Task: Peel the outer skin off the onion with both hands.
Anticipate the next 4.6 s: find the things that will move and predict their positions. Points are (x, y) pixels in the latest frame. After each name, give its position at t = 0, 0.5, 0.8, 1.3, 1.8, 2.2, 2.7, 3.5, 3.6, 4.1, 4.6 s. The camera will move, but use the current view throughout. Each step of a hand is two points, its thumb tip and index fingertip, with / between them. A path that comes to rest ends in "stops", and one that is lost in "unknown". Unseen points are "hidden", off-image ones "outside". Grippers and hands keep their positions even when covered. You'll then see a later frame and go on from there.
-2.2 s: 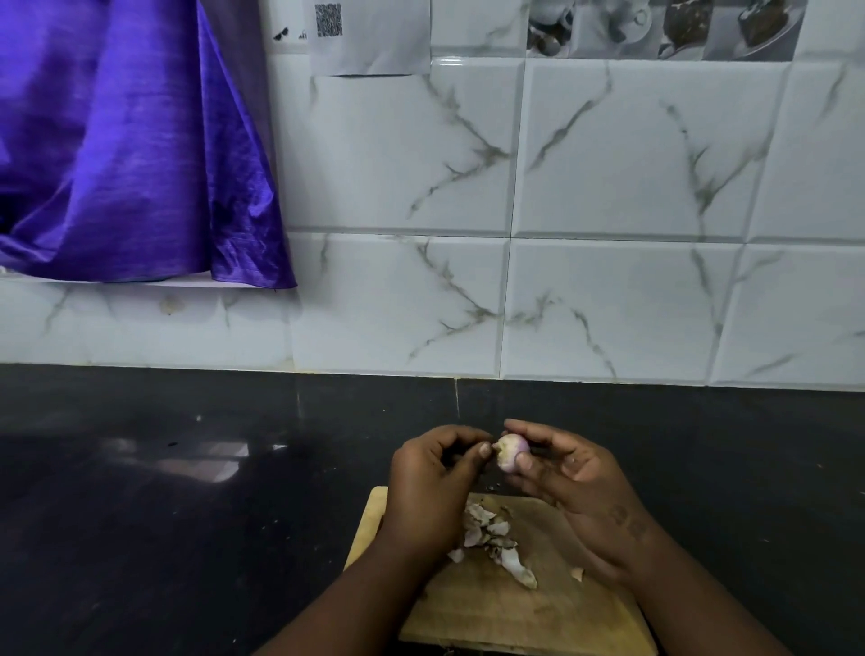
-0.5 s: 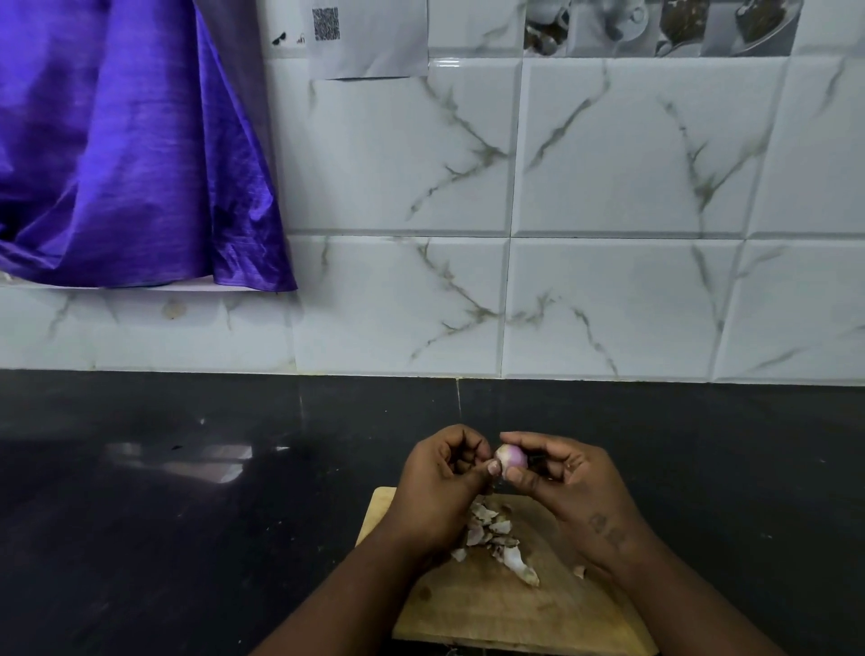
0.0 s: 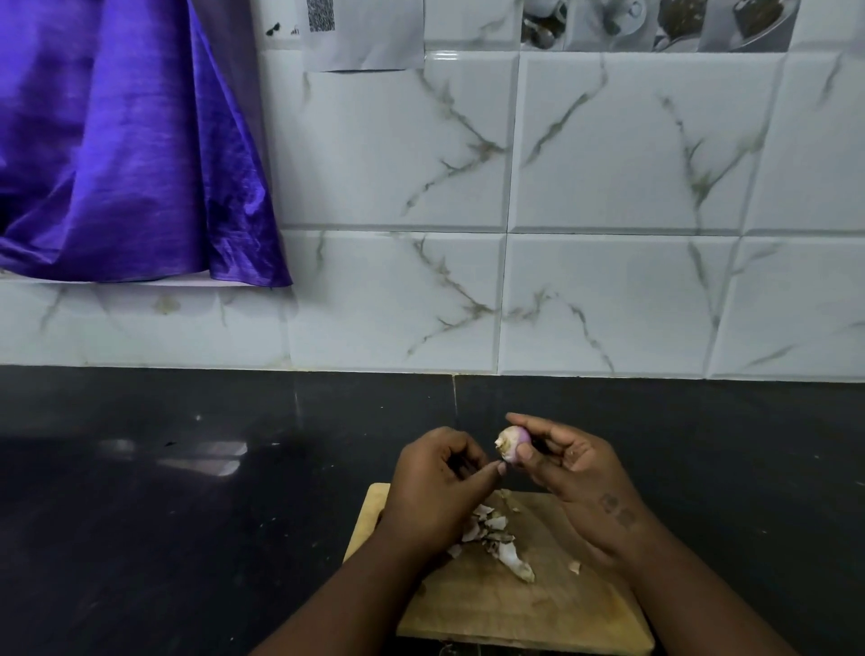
small pink onion: (512, 444) (508, 450) (507, 450) (513, 446) (508, 451) (519, 439) (514, 448) (512, 453) (516, 448) (519, 452) (532, 438)
left hand: (500, 463)/(490, 474) (487, 458)/(492, 455) (496, 454)/(493, 459) (490, 448)/(497, 429) (489, 449)/(497, 451) (484, 448)/(497, 451) (495, 454)/(500, 437) (491, 458)/(498, 462) (489, 458)/(497, 459) (499, 460)/(503, 449) (491, 456)/(500, 465)
right hand: (519, 453)/(512, 417) (506, 466)/(506, 431) (507, 460)/(505, 431) (524, 444)/(507, 429) (516, 447)/(501, 435) (533, 435)/(510, 433) (521, 445)/(503, 436) (519, 444)/(503, 445) (527, 433)/(506, 443) (524, 432)/(503, 446) (540, 422)/(516, 438)

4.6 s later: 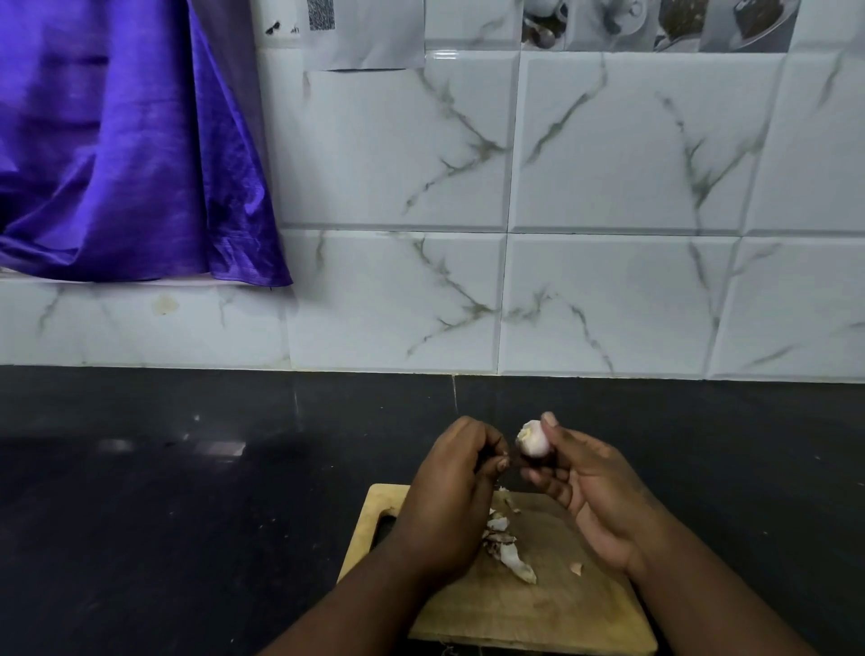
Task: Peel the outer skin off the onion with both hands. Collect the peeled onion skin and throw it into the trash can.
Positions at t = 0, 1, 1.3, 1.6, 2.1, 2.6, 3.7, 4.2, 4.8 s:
small pink onion: (534, 438) (521, 443) (509, 449) (507, 451) (509, 461) (509, 465) (486, 485) (498, 471) (536, 458)
pile of onion skins: (503, 541) (503, 541) (503, 541) (503, 541) (503, 541) (503, 541) (499, 539) (518, 564) (502, 566)
left hand: (492, 457)/(501, 466) (493, 439)/(490, 474) (495, 456)/(499, 435) (485, 456)/(485, 456) (513, 461)/(505, 434) (483, 455)/(495, 453) (446, 415)/(463, 437) (465, 428)/(519, 458) (457, 484)/(461, 456)
right hand: (541, 422)/(517, 439) (524, 448)/(516, 433) (511, 469)/(504, 430) (507, 481)/(505, 431) (503, 491)/(514, 437) (501, 487)/(507, 447) (489, 458)/(480, 497) (514, 449)/(480, 470) (553, 442)/(519, 453)

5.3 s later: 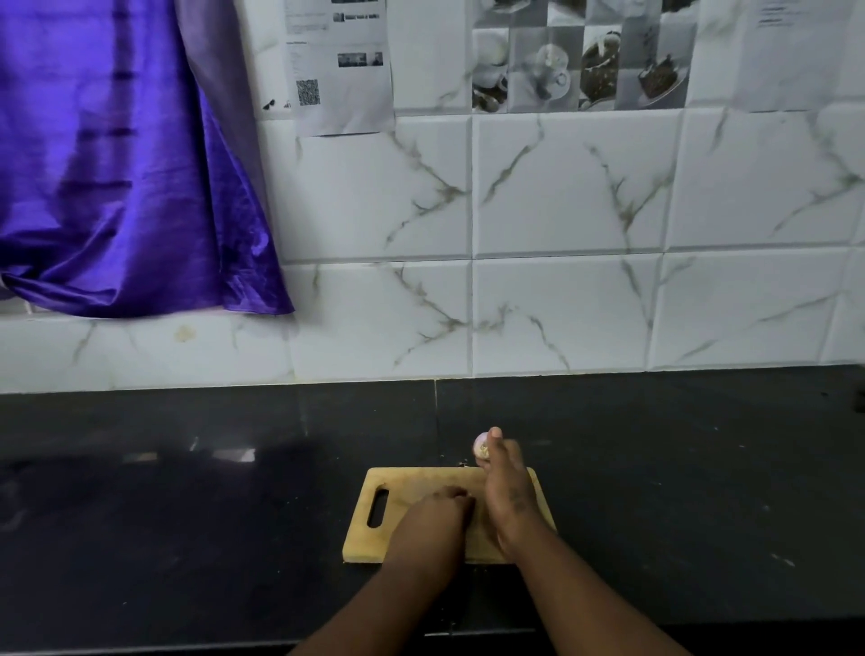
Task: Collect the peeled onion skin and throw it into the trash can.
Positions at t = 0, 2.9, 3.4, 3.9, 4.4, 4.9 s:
small pink onion: (484, 446) (470, 447) (463, 450) (372, 547) outside outside
left hand: (467, 519)/(481, 494) (475, 489)/(457, 428) (419, 552)/(454, 516) (344, 589)/(348, 570) outside outside
right hand: (492, 429)/(474, 447) (473, 432)/(463, 451) (467, 431)/(458, 454) (387, 540)/(343, 549) outside outside

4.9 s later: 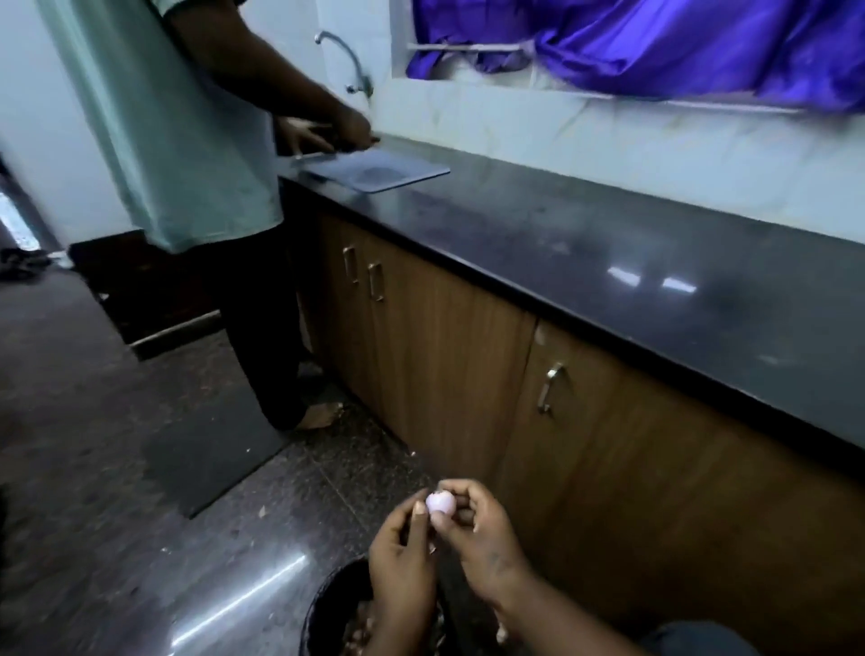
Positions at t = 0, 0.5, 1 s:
small pink onion: (441, 505) outside outside
left hand: (422, 512)/(432, 499) outside outside
right hand: (434, 528)/(440, 503) outside outside

